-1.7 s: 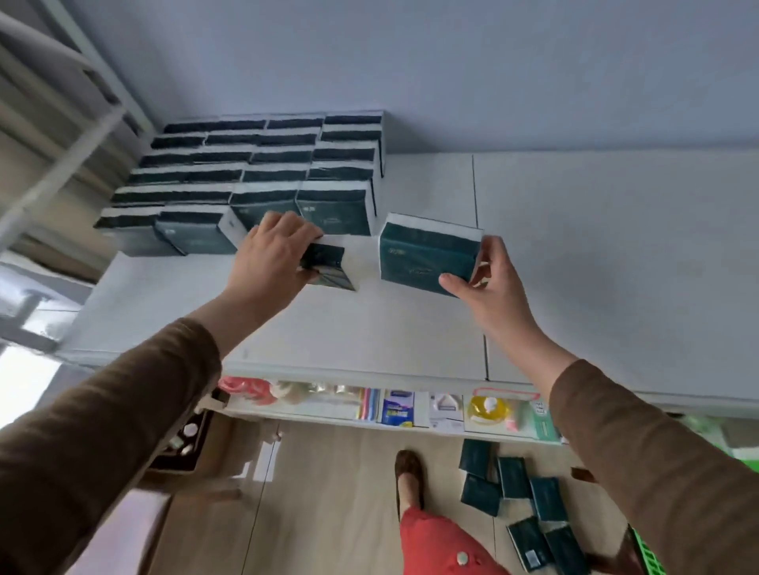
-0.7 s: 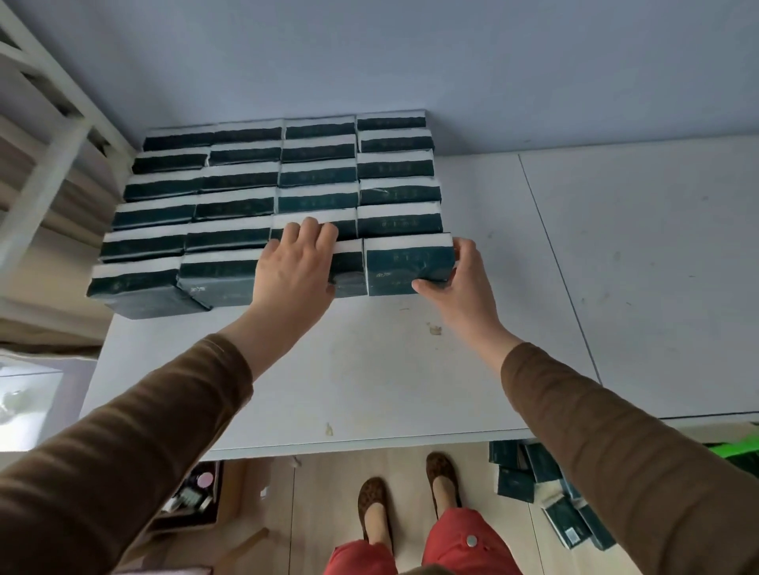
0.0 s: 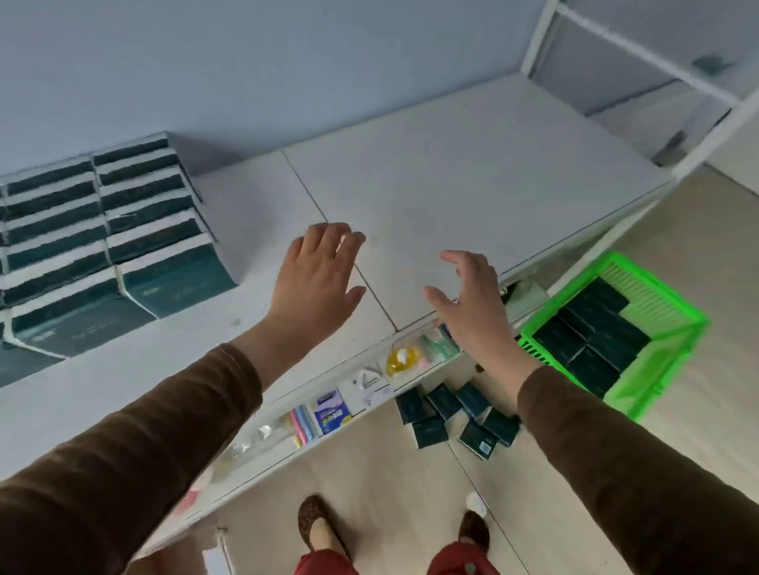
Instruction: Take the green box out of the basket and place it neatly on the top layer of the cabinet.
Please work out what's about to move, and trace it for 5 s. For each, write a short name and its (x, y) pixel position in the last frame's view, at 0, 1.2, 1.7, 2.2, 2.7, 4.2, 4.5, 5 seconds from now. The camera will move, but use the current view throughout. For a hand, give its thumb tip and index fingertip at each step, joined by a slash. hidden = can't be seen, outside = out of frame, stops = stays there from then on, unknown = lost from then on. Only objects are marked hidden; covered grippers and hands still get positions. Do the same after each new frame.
dark green box: (584, 315) (584, 315) (585, 323) (609, 318) (529, 296) (225, 152) (232, 142) (215, 147)
dark green box: (606, 296) (606, 296) (604, 293) (649, 278) (611, 240) (277, 130) stops
left hand: (362, 287)/(357, 235) (593, 309)/(603, 297) (576, 322)/(587, 302) (606, 320)/(603, 300) (537, 310)/(527, 280) (215, 155)/(203, 125) (238, 152)/(228, 119) (450, 242)/(443, 211)
right hand: (430, 288)/(442, 256) (638, 308)/(641, 311) (602, 302)/(606, 315) (645, 298)/(671, 297) (617, 264)/(627, 246) (293, 140)/(304, 125) (322, 141)/(326, 125) (515, 228)/(511, 212)

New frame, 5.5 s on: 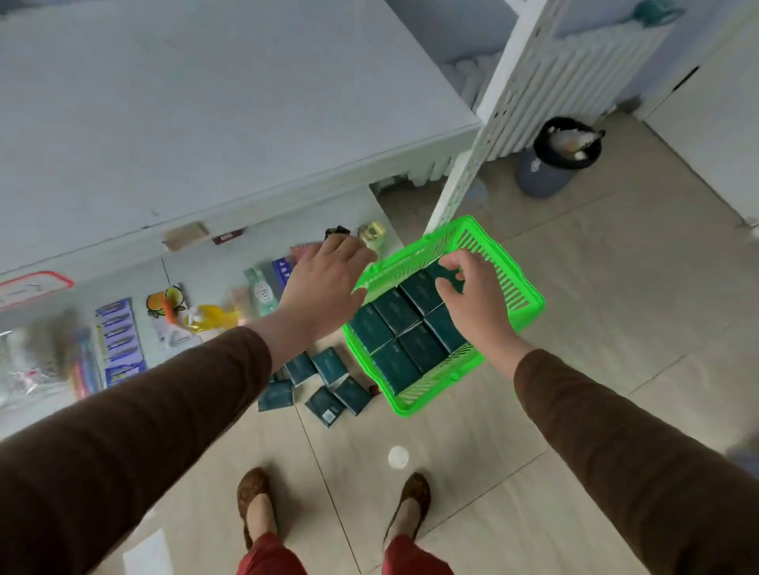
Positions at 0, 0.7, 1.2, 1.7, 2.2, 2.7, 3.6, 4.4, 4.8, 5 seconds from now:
dark green box: (370, 328) (370, 328) (374, 341) (381, 296) (55, 187) outside outside outside stops
dark green box: (397, 311) (397, 311) (396, 308) (426, 262) (178, 141) outside outside outside stops
left hand: (366, 289)/(371, 257) (368, 319)/(380, 313) (378, 326)/(380, 328) (368, 304)/(378, 276) (40, 212)/(12, 144) outside outside outside (233, 241)/(236, 191) (338, 287)/(344, 247)
right hand: (442, 280)/(442, 267) (411, 318)/(417, 309) (393, 325)/(414, 309) (430, 282)/(442, 260) (181, 167)/(231, 115) outside/(10, 15) outside (101, 138)/(99, 107) (325, 238)/(324, 224) (418, 274)/(417, 263)

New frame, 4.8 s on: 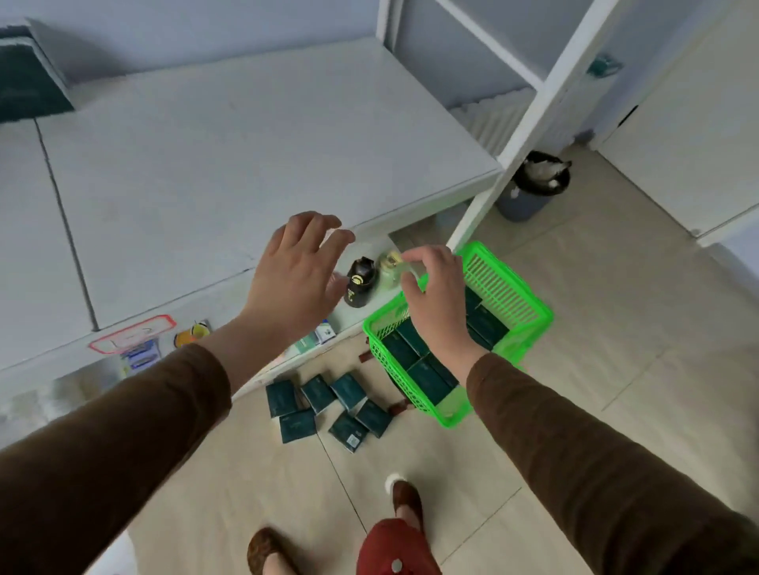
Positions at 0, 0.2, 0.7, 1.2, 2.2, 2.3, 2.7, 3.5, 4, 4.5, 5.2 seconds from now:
dark green box: (429, 382) (429, 382) (429, 382) (431, 391) (64, 215) (3, 188) outside outside outside stops
dark green box: (448, 362) (448, 362) (448, 362) (445, 362) (213, 170) (167, 165) (54, 106) (27, 114) (17, 96) stops
left hand: (342, 279)/(345, 238) (407, 313)/(410, 278) (419, 360)/(422, 342) (426, 380)/(428, 381) (59, 239)/(40, 183) (1, 211)/outside outside outside (11, 164)/outside (311, 290)/(311, 245) (424, 350)/(429, 336)
right hand: (408, 272)/(407, 261) (469, 297)/(467, 288) (464, 349)/(466, 340) (453, 372)/(461, 362) (222, 187)/(257, 142) (181, 176)/(208, 138) (69, 114)/(84, 86) (31, 112)/(53, 85) (113, 149)/(117, 121) (386, 282)/(385, 269) (467, 346)/(465, 336)

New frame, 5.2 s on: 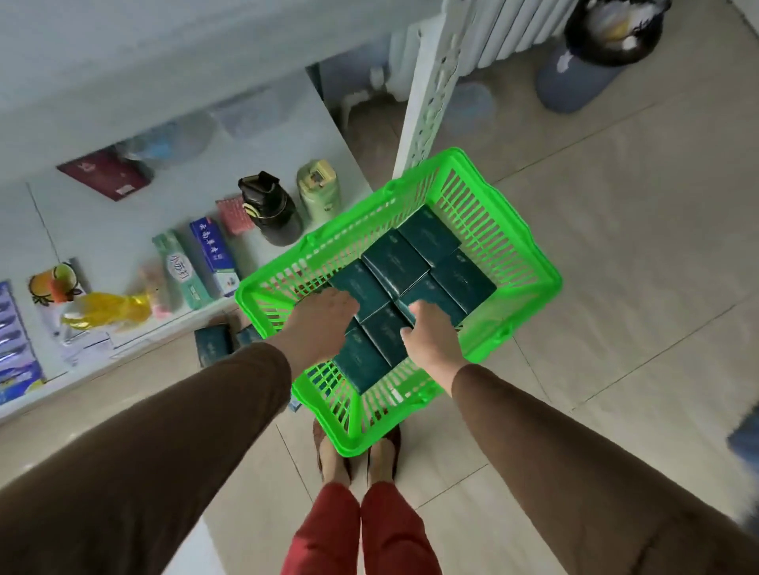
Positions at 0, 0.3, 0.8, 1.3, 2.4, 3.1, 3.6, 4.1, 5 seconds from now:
dark green box: (395, 262) (395, 262) (398, 281) (115, 290) outside outside outside stops
dark green box: (429, 298) (429, 298) (415, 313) (230, 255) outside outside outside stops
left hand: (339, 329)/(354, 304) (375, 276)/(401, 253) (381, 274)/(389, 263) (119, 332)/(72, 253) unknown
right hand: (409, 326)/(412, 306) (439, 313)/(451, 295) (428, 332)/(442, 314) (298, 299)/(335, 221) outside outside outside (363, 338)/(372, 306) (475, 274)/(476, 259)

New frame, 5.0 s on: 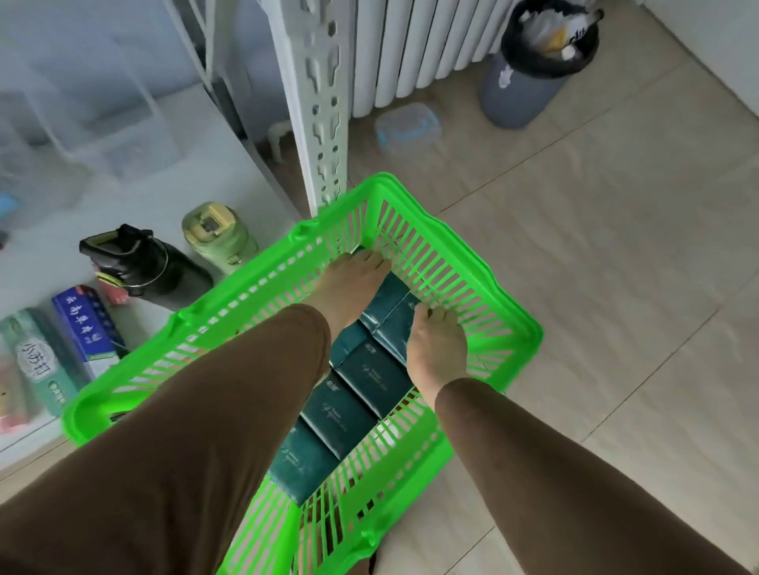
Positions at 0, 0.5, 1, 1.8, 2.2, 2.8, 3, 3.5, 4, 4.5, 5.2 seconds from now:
dark green box: (377, 290) (314, 323) hidden hidden hidden hidden hidden hidden hidden hidden hidden
dark green box: (403, 328) (390, 338) hidden hidden hidden hidden hidden hidden hidden hidden hidden
dark green box: hidden (361, 290) (361, 290) (361, 290) (361, 290) (361, 290) (361, 290) (361, 290) (361, 290) (361, 290) (375, 306)
left hand: (352, 290)/(385, 255) (297, 343)/(289, 297) unknown
right hand: (430, 327)/(430, 307) (392, 360)/(416, 326) unknown

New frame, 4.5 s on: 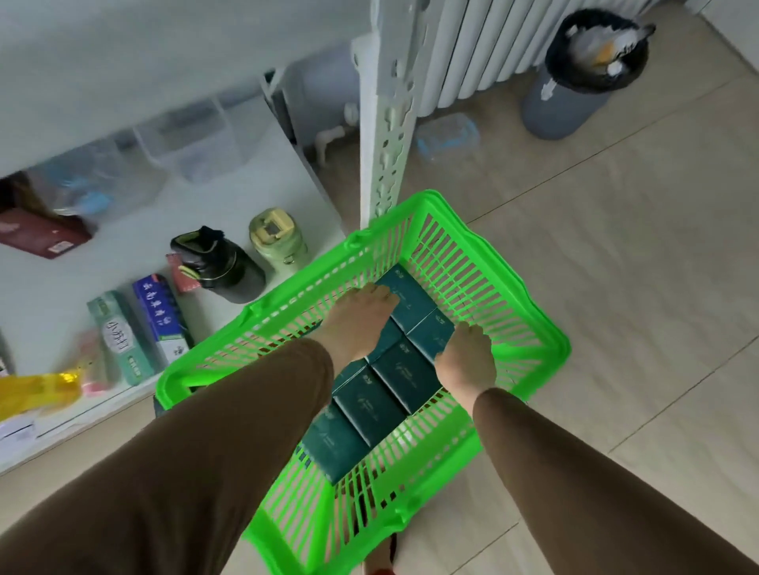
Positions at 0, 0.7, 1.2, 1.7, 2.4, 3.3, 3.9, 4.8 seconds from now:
dark green box: (404, 295) (410, 310) (387, 315) hidden hidden hidden hidden hidden
dark green box: (434, 334) (430, 336) (451, 340) hidden hidden hidden hidden hidden
left hand: (369, 323)/(392, 293) (393, 298)/(420, 279) (361, 322)/(374, 286) unknown
right hand: (445, 350)/(460, 329) (446, 344)/(459, 334) (457, 362)/(478, 334) unknown

